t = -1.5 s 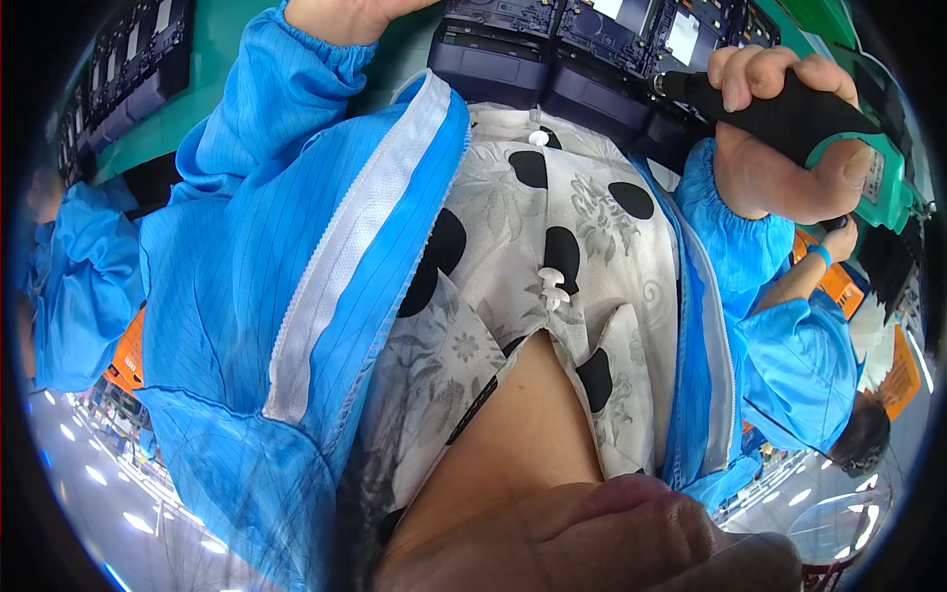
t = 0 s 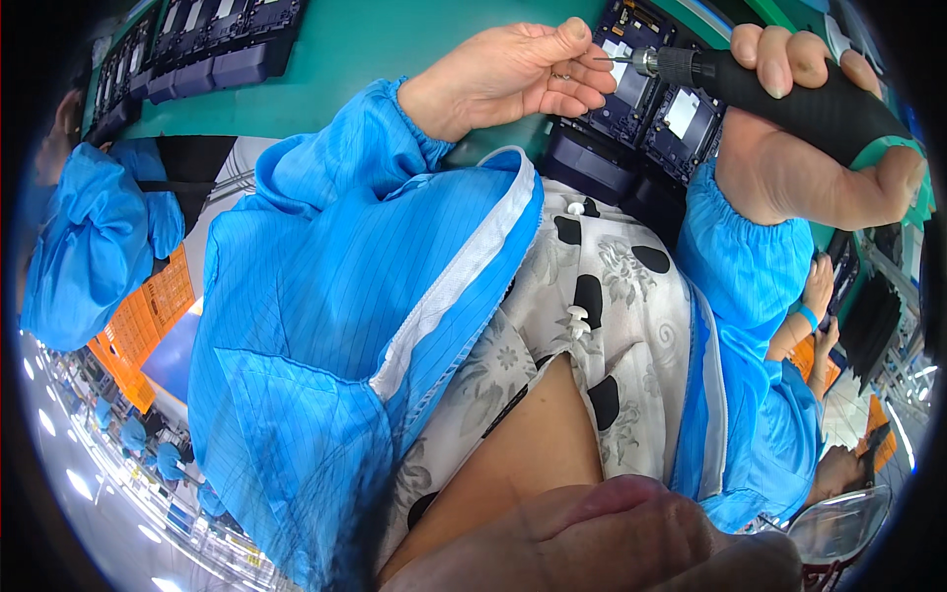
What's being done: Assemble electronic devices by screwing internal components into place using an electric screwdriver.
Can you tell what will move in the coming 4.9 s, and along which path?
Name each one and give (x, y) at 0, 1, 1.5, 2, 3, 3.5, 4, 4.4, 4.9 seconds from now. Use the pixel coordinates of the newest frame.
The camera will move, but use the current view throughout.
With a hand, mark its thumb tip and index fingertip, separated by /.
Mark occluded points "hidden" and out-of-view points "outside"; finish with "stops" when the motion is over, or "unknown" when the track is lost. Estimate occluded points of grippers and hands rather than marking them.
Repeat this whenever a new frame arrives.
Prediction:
black and green electric screwdriver: (806, 111) (793, 112) (797, 109) (795, 106) (800, 148) (800, 142) (802, 147) stops
left hand: (583, 23)/(604, 66) (598, 48)/(612, 85) (587, 44)/(603, 77) (585, 42)/(600, 77) (614, 109)/(620, 94) (625, 106)/(619, 100) (617, 96)/(617, 84) stops
right hand: (914, 215)/(861, 83) (911, 222)/(854, 85) (912, 224)/(861, 90) (911, 220)/(856, 83) (899, 234)/(850, 106) (905, 254)/(862, 121) (905, 267)/(862, 131) (909, 277)/(872, 144) (888, 247)/(854, 151)

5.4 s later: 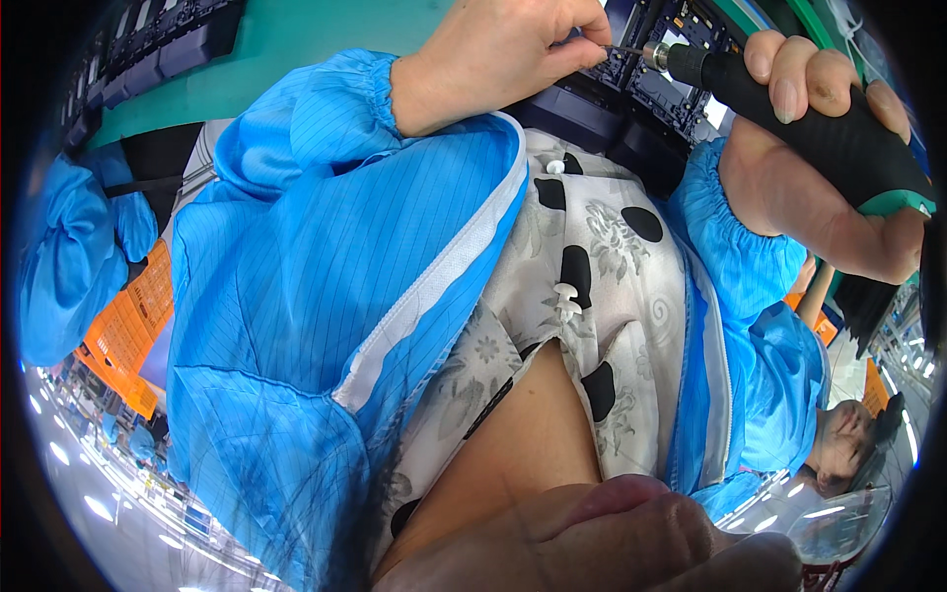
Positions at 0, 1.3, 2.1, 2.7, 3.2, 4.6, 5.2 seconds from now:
black and green electric screwdriver: (814, 123) (790, 135) (754, 104) (811, 158) hidden (735, 59) (743, 89)
black tray of device housings: (644, 81) (644, 81) (644, 81) (608, 72) (470, 125) stops
black tray of device housings: (175, 37) (175, 37) (175, 37) (175, 37) (155, 14) (370, 1) (309, 9)
left hand: (603, 52)/(595, 39) (599, 15)/outside (599, 32)/outside (598, 49)/(573, 15) (243, 1)/(215, 9) (226, 4)/(236, 18) outside
right hand: (879, 208)/(854, 136) (818, 187)/(793, 139) (810, 171)/(741, 64) (898, 248)/(844, 90) unknown

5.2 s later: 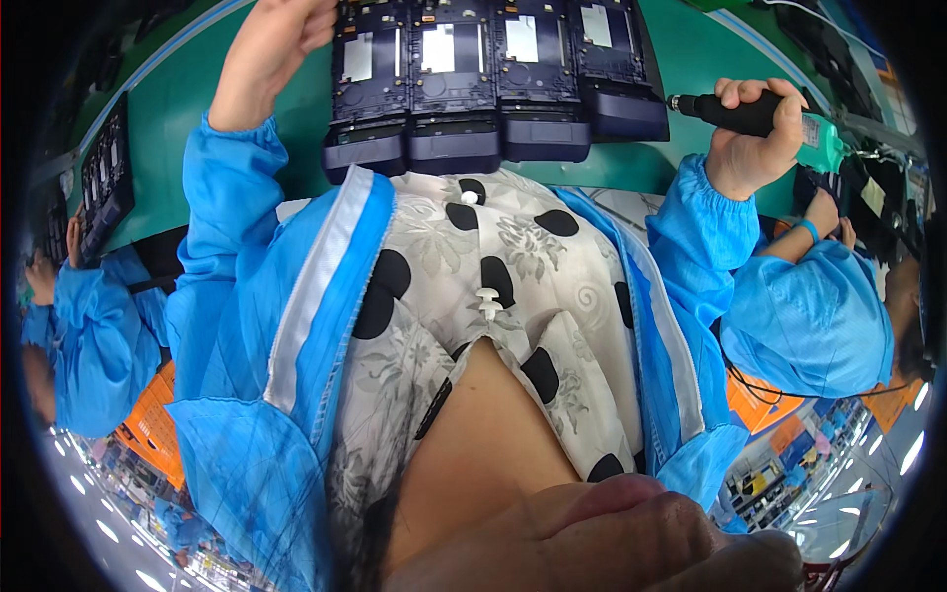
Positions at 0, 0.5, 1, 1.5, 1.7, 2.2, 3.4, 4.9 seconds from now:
black and green electric screwdriver: (762, 121) (768, 139) (809, 127) (770, 71) (771, 76) (787, 97) (779, 91) (756, 94)
left hand: outside (647, 19)/(647, 33) outside/(647, 52) outside/(622, 43) outside/(606, 49) (580, 28)/(586, 57) (585, 29)/(589, 65) outside/(529, 32)
right hand: (787, 103)/(773, 85) (799, 157)/(792, 106) (875, 170)/(854, 100) (861, 169)/(814, 53) (864, 184)/(828, 70) (887, 195)/(851, 84) (885, 207)/(847, 82) (815, 128)/(756, 51)

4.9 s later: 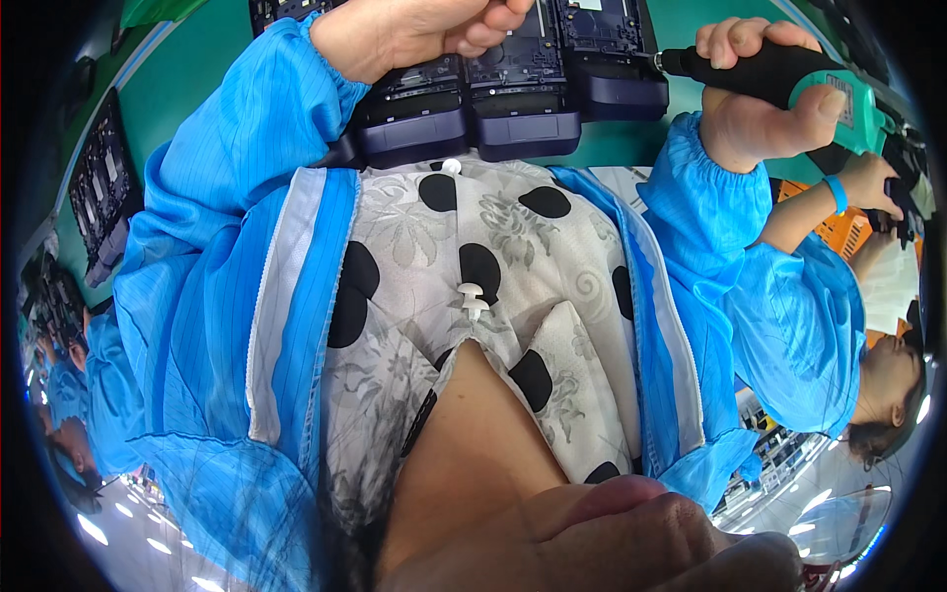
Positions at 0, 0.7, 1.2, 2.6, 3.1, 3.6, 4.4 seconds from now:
black and green electric screwdriver: (777, 83) (745, 36) (773, 56) (808, 69) (800, 72) (786, 121) (771, 103)
left hand: outside/(518, 11) outside (525, 1)/(540, 22) outside/(540, 5) outside/(534, 9) outside outside
right hand: (842, 128)/(778, 34) (831, 112)/outside (866, 149)/(811, 18) unknown

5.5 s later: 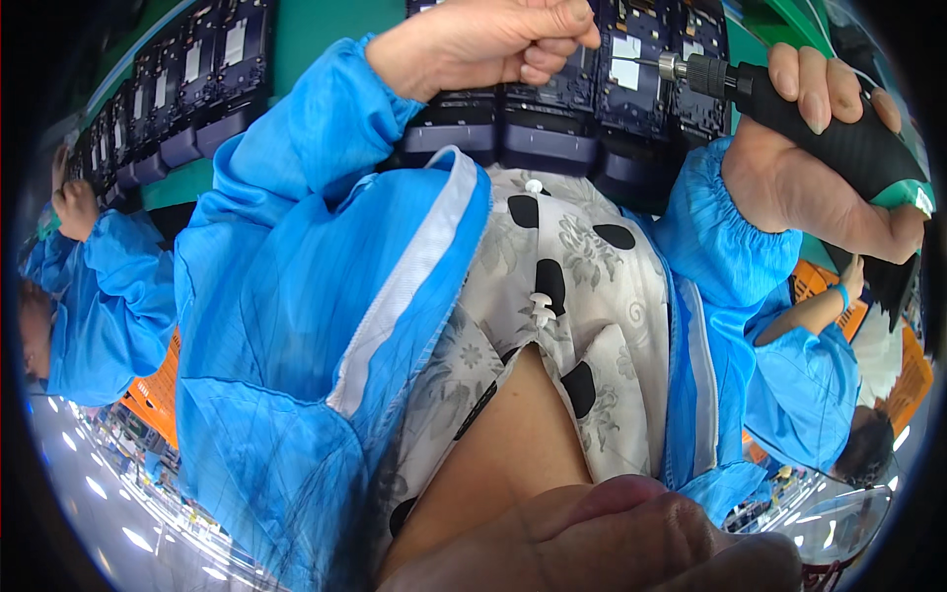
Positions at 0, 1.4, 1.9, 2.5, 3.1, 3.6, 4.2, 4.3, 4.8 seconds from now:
black and green electric screwdriver: (817, 124) (791, 101) (791, 116) (753, 126) (723, 111) (721, 108) (756, 111) (765, 109) (773, 89)
left hand: (590, 4)/(587, 44) (599, 28)/(583, 73) (555, 6)/(585, 44) outside/(527, 11) outside/(521, 14) (513, 11)/(526, 25) (542, 40)/(548, 59) (562, 58)/(560, 75) (572, 49)/(584, 68)
right hand: (916, 248)/(887, 127) (907, 225)/(857, 84) (896, 222)/(846, 96) (848, 196)/(773, 78) (805, 158)/(724, 58) (807, 160)/(726, 59) (866, 186)/(794, 70) (886, 206)/(822, 76) (879, 232)/(822, 57)

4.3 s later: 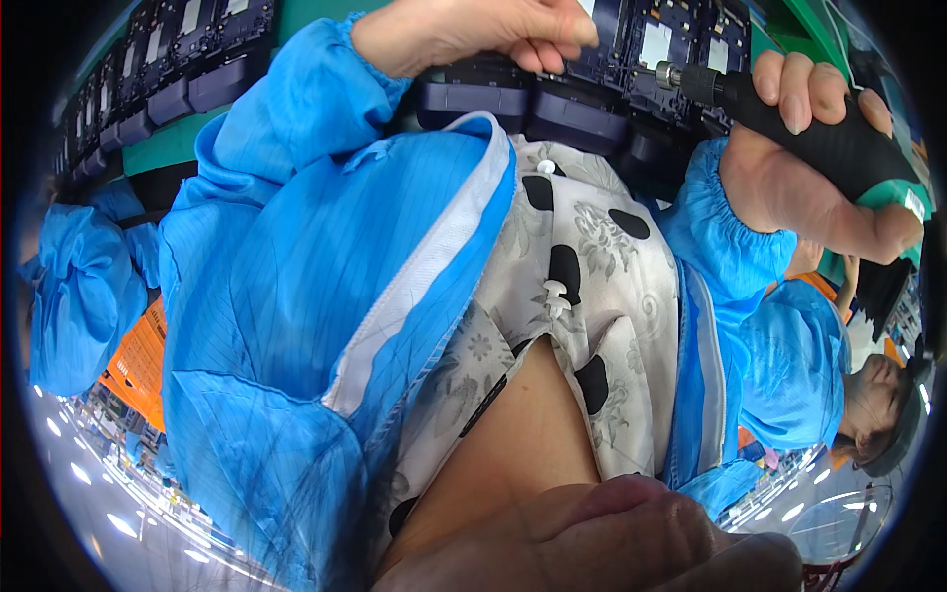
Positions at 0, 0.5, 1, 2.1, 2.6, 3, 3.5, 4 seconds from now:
black and green electric screwdriver: (811, 130) (832, 121) (817, 107) (805, 100) (806, 105) (807, 110) (761, 116) (753, 101)
left hand: (591, 26)/(584, 44) (603, 18)/(612, 40) (598, 16)/(606, 38) (594, 24)/(597, 47) (593, 22)/(595, 46) (573, 10)/(571, 35) outside outside
right hand: (906, 260)/(881, 124) (898, 289)/(893, 116) (911, 265)/(888, 102) (908, 258)/(874, 98) unknown

